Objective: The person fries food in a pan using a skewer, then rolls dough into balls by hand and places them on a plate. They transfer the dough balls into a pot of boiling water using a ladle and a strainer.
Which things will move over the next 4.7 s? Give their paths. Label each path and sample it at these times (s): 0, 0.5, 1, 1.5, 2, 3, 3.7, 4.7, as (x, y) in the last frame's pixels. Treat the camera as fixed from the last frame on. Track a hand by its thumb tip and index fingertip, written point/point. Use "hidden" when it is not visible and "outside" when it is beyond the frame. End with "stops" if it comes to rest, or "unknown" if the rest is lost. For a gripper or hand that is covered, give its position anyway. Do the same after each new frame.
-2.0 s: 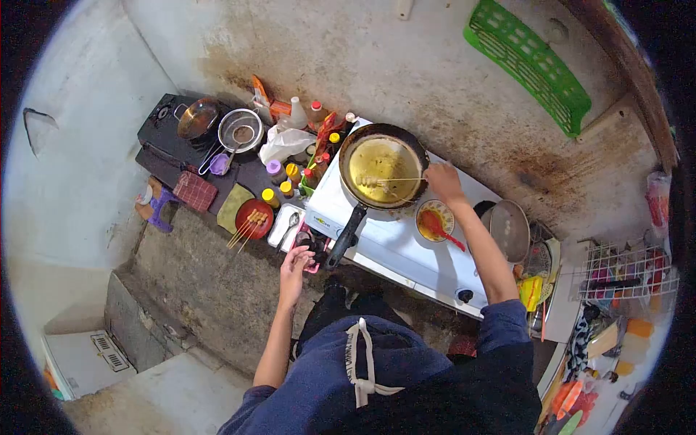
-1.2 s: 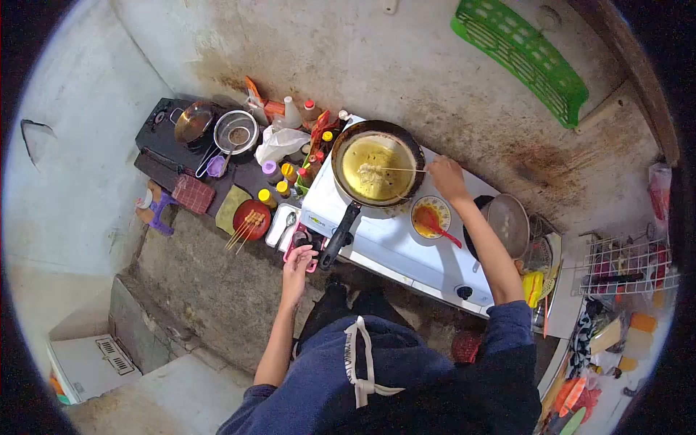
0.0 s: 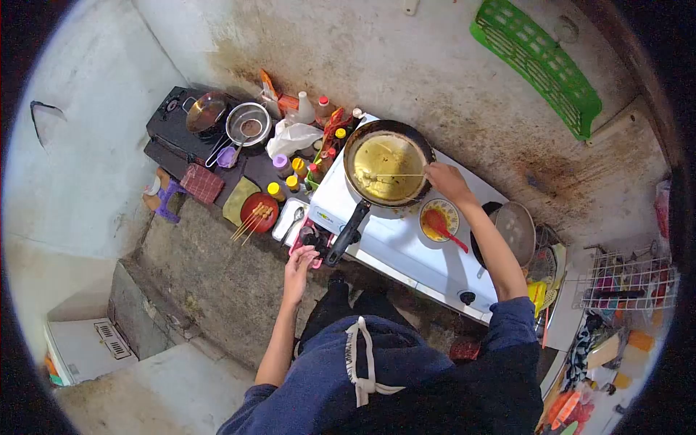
wooden skewer with food: (391, 175) (393, 182) (389, 184) (395, 192) (396, 202) (399, 203) (391, 207) (393, 187)
right hand: (429, 174)/(429, 173) (429, 186)/(427, 183) (426, 191)/(427, 192) (432, 204)/(429, 201) (430, 215)/(431, 215) (427, 218)/(429, 218) (418, 223)/(419, 222) (430, 189)/(427, 187)

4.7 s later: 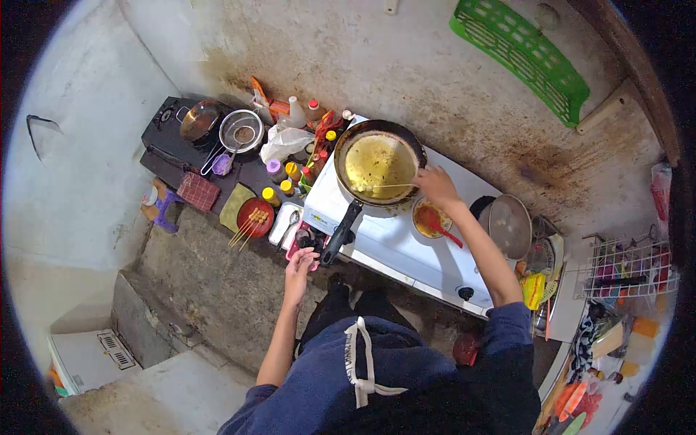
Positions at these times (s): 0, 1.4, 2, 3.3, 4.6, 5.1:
left hand: (309, 256)/(312, 249) (411, 257)/(423, 253) (471, 335)/(481, 340) (567, 399)/(565, 407) (590, 406)/(587, 405) unknown
right hand: (421, 186)/(418, 184) (416, 269)/(433, 244) (467, 361)/(484, 342) (566, 408)/(571, 404) (588, 415)/(596, 407) (587, 407)/(596, 396)

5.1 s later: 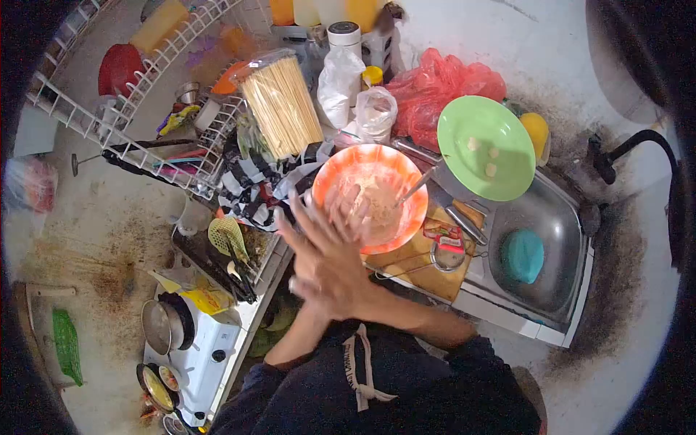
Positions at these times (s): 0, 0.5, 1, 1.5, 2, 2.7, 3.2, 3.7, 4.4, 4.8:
right hand: (281, 284)/(284, 213) (277, 288)/(262, 243) (385, 200)/(387, 184) (366, 105)/(368, 104) (373, 107)/(374, 108) (425, 188)/(414, 177) (518, 225)/(517, 213) (543, 257)/(547, 236) (543, 244)/(557, 221) (540, 236)/(544, 216)

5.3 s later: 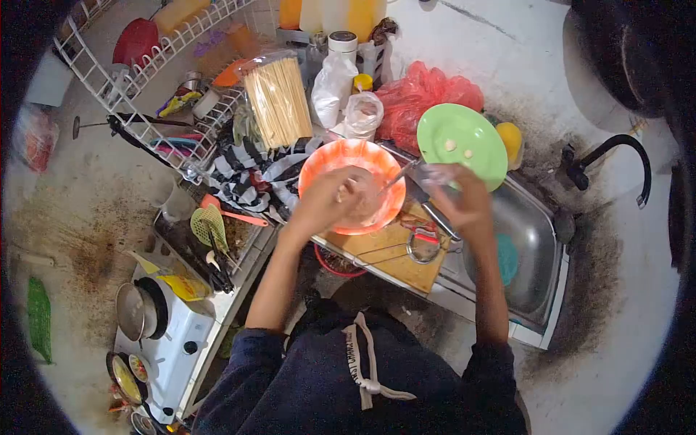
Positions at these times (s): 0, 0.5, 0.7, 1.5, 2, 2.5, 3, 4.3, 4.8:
small dough piece: hidden (357, 196) (358, 194) (368, 181) (343, 194) hidden hidden hidden hidden
left hand: (365, 196)/(371, 180) (349, 203)/(357, 183) (350, 204)/(355, 183) (355, 202)/(367, 186) (323, 163)/(348, 148) (331, 165)/(361, 139) (349, 168)/(378, 152) (346, 169)/(370, 148) (313, 151)/(350, 131)
right hand: (435, 188)/(438, 172) (364, 198)/(361, 180) (362, 200)/(361, 173) (374, 183)/(366, 174) (356, 194)/(351, 165) (324, 193)/(346, 137) (332, 213)/(355, 155) (346, 180)/(369, 150) (329, 204)/(344, 147)

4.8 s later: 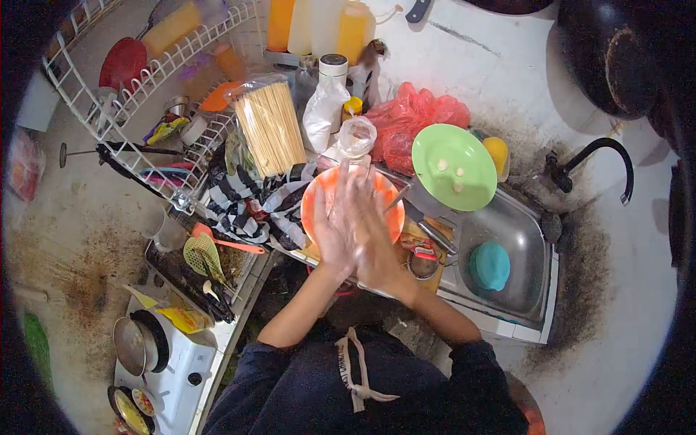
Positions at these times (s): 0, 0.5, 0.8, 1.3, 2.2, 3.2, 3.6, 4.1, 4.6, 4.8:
small dough piece: hidden (357, 227) hidden hidden hidden hidden (438, 228) (471, 167) stops
larger dough ball: (443, 164) (443, 164) (443, 164) (443, 164) (443, 164) (443, 164) (443, 164) (443, 164) (447, 151) (449, 151)
left hand: (324, 186)/(356, 163) (312, 188)/(353, 164) (292, 169)/(335, 147) (365, 190)/(391, 183) (487, 173)/(485, 167) (423, 180)/(422, 163) (410, 186)/(411, 170) (446, 171)/(448, 155) (449, 154)/(446, 141) (450, 153)/(448, 143)
right hand: (346, 239)/(356, 182) (331, 212)/(349, 164) (319, 214)/(343, 168) (363, 200)/(391, 167) (499, 154)/(502, 117) (430, 238)/(418, 228) (444, 232)/(439, 221) (477, 174)/(473, 164) (461, 161)/(457, 148) (463, 159)/(460, 147)

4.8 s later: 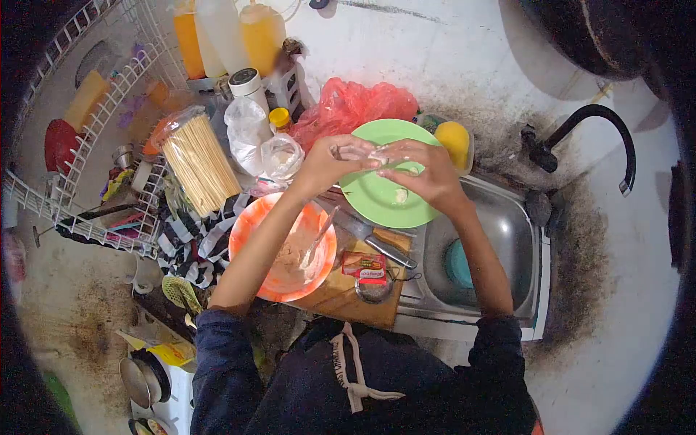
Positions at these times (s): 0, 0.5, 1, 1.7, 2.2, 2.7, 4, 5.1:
larger dough ball: (376, 159) (380, 170) (348, 167) (306, 241) hidden hidden (366, 248) (360, 238)
left hand: (373, 165)/(373, 150) (378, 177)/(379, 167) (349, 171)/(354, 164) (285, 180)/(329, 165) (288, 193)/(320, 149) (304, 204)/(333, 161) (318, 226)/(348, 165) (302, 193)/(350, 155)
right hand: (388, 172)/(385, 155) (394, 182)/(396, 165) (409, 196)/(405, 185) (324, 249)/(317, 230) (288, 257)/(283, 190) (332, 205)/(384, 184) (327, 224)/(392, 150) (340, 230)/(386, 152)

